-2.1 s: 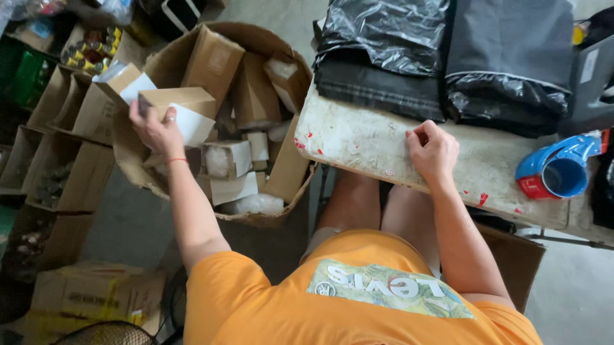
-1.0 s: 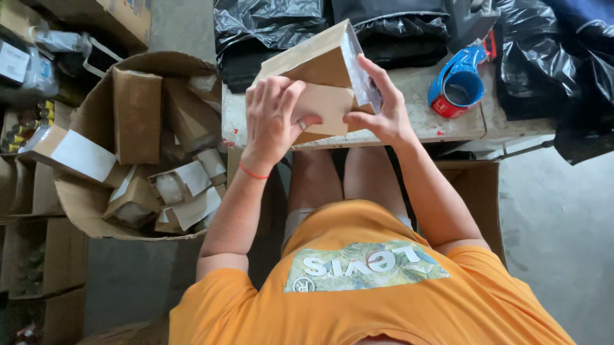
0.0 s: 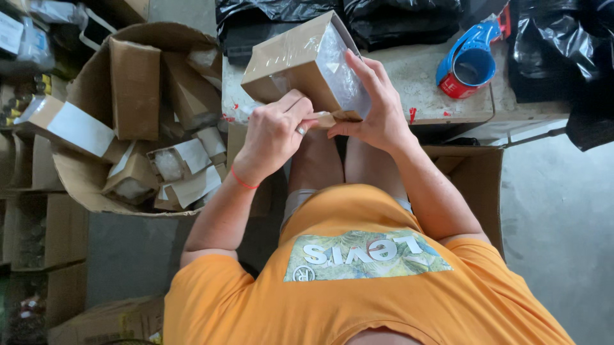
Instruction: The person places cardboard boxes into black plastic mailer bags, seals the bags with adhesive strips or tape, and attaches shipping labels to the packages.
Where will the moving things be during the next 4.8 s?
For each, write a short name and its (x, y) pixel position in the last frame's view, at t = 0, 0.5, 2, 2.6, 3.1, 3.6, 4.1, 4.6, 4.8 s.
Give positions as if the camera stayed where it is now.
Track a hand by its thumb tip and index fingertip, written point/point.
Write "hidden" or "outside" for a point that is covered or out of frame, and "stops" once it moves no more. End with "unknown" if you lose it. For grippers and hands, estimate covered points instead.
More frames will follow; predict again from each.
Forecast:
taped brown cardboard box: (302, 69) (320, 92) (362, 50) (351, 63) (349, 62) (353, 61) (324, 95) (321, 74) (324, 69)
white shipping label: (319, 120) (241, 122) (238, 106) (249, 136) (261, 140) stops
black plastic mailer bag: (273, 14) (273, 14) hidden hidden hidden (281, 32) (298, 27) (265, 25) (277, 22)
left hand: (314, 118)/(305, 116) (203, 112)/(198, 110) (220, 89)/(208, 73) (238, 119)/(242, 105) (252, 76)/(242, 64) (245, 22)/(244, 23) (245, 53)/(240, 7) (260, 82)/(246, 33) (267, 93)/(270, 40)
right hand: (327, 137)/(349, 55) (363, 106)/(362, 64) (406, 66)/(403, 38) (397, 67)/(389, 42) (391, 71)/(403, 26) (395, 62)/(400, 31) (376, 68)/(354, 74) (371, 63)/(357, 53) (371, 62)/(349, 61)

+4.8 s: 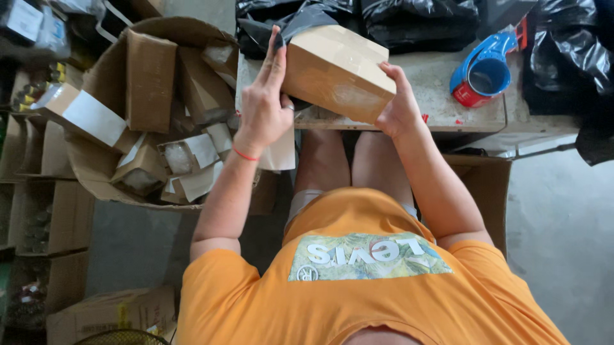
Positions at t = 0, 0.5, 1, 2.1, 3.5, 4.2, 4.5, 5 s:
taped brown cardboard box: (338, 73) (378, 57) (364, 73) (409, 100) hidden hidden hidden hidden
black plastic mailer bag: (293, 24) (299, 36) (316, 27) (404, 35) (433, 37) (417, 53) (402, 67) (408, 61)
left hand: (279, 95)/(286, 42) (331, 109)/(344, 69) (347, 101)/(322, 62) (401, 106)/(392, 71) (374, 134)/(365, 134) (379, 167)/(373, 165) (383, 196)/(377, 195) (378, 178)/(373, 177)
right hand: (385, 67)/(363, 66) (401, 65)/(388, 55) (351, 102)/(392, 77) (410, 89)/(460, 64) (455, 84)/(461, 66) (427, 64)/(427, 38) (408, 73)/(405, 48) (406, 83)/(404, 58)

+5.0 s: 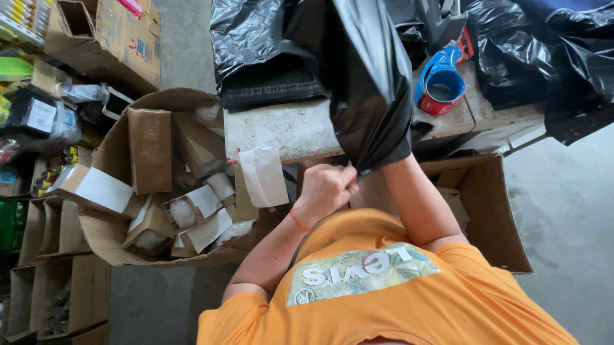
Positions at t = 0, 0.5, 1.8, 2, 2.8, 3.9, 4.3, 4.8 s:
black plastic mailer bag: (360, 81) (360, 72) (365, 96) (360, 94) (350, 86) (336, 99) (321, 106) (329, 132)
left hand: (356, 187)/(351, 186) (391, 171)/(402, 149) (300, 119)/(307, 121) (310, 134)/(311, 152) (279, 69)/(301, 83) (297, 83)/(301, 76) (260, 103)/(252, 100) (269, 97)/(258, 98)
right hand: (363, 100)/(358, 80) (360, 110)/(356, 90) (364, 110)/(365, 91) (368, 108)/(369, 88) (496, 31)/(510, 15) (336, 64)/(341, 65) (344, 64)/(343, 64) (366, 64)/(369, 60)

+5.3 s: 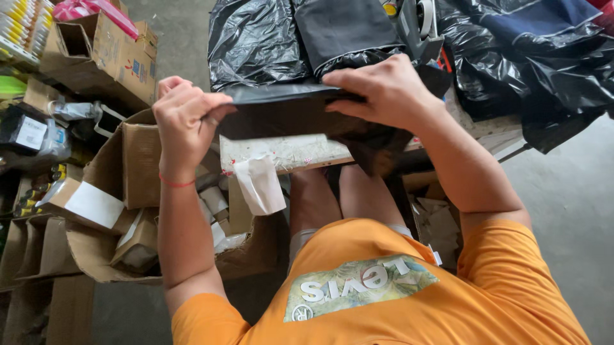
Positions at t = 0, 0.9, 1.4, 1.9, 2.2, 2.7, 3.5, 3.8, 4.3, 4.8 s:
black plastic mailer bag: (302, 113) (298, 120) (298, 126) (288, 141) (294, 139) (302, 122) (300, 119) (301, 116) (303, 110) (297, 112)
left hand: (239, 105)/(226, 100) (254, 157)/(259, 151) (245, 132)/(243, 137) (303, 67)/(292, 73) (337, 59)/(312, 46) (305, 124)/(293, 87) (317, 123)/(326, 96) (300, 116)/(290, 83) (307, 122)/(298, 85) (307, 125)/(298, 88)
right hand: (332, 112)/(331, 81) (334, 152)/(341, 141) (323, 134)/(323, 140) (309, 171)/(304, 175) (299, 167)/(292, 170) (310, 143)/(305, 152) (365, 42)/(367, 46) (450, 11)/(457, 19) (443, 33)/(444, 38) (440, 36)/(439, 38)

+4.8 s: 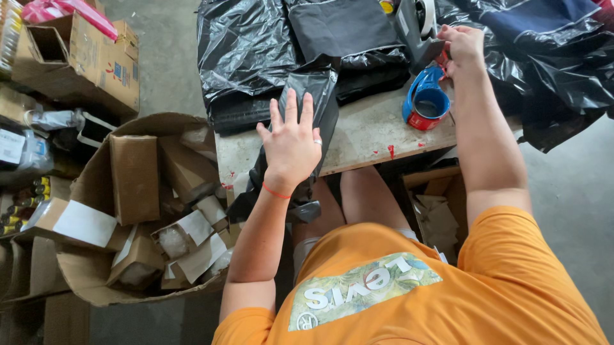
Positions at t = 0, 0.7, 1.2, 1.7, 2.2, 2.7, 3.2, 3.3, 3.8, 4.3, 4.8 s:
black plastic mailer bag: (305, 120) (297, 123) (300, 129) (300, 121) (296, 119) (297, 119) (298, 120) (296, 121) (293, 126) (288, 104) (300, 122)
left hand: (315, 133)/(305, 95) (315, 130)/(300, 92) (317, 131)/(302, 94) (302, 130)/(296, 113) (303, 146)/(289, 116) (298, 146)/(284, 117) (300, 146)/(276, 110) (301, 147)/(277, 111) (286, 145)/(277, 118) (260, 124)/(246, 110) (276, 173)/(246, 134)
right hand: (442, 31)/(442, 33) (444, 48)/(444, 49) (324, 76)/(335, 87) (406, 43)/(419, 50) (438, 25)/(440, 33) (448, 45)/(451, 50) (357, 85)/(348, 73) (323, 109)/(323, 103) (315, 148)/(322, 152) (312, 117)/(310, 70) (345, 159)/(340, 120)

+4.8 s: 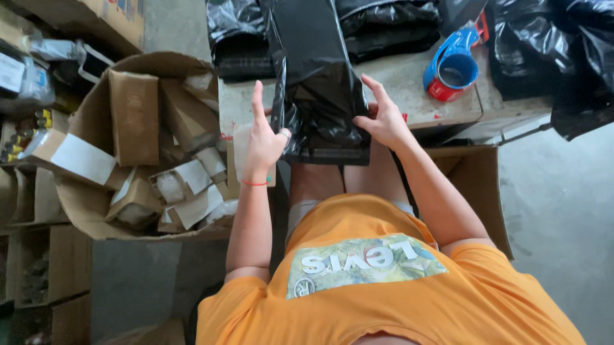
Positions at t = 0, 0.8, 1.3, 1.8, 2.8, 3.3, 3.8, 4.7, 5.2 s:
black plastic mailer bag: (315, 77) (324, 79) (324, 60) (318, 65) (313, 58) (313, 63) (312, 62) (315, 61) (311, 65)
left hand: (283, 131)/(254, 84) (294, 165)/(298, 147) (306, 150)/(323, 117) (301, 139)/(322, 109) (310, 146)/(326, 110) (298, 133)/(324, 109) (304, 144)/(326, 111) (310, 150)/(325, 109) (309, 150)/(326, 113)
right hand: (358, 124)/(359, 79) (317, 141)/(305, 129) (327, 168)/(314, 154) (339, 168)/(326, 154) (342, 144)/(340, 142) (342, 158)/(328, 147) (343, 143)/(335, 134) (336, 138)/(331, 126) (337, 146)/(332, 141)

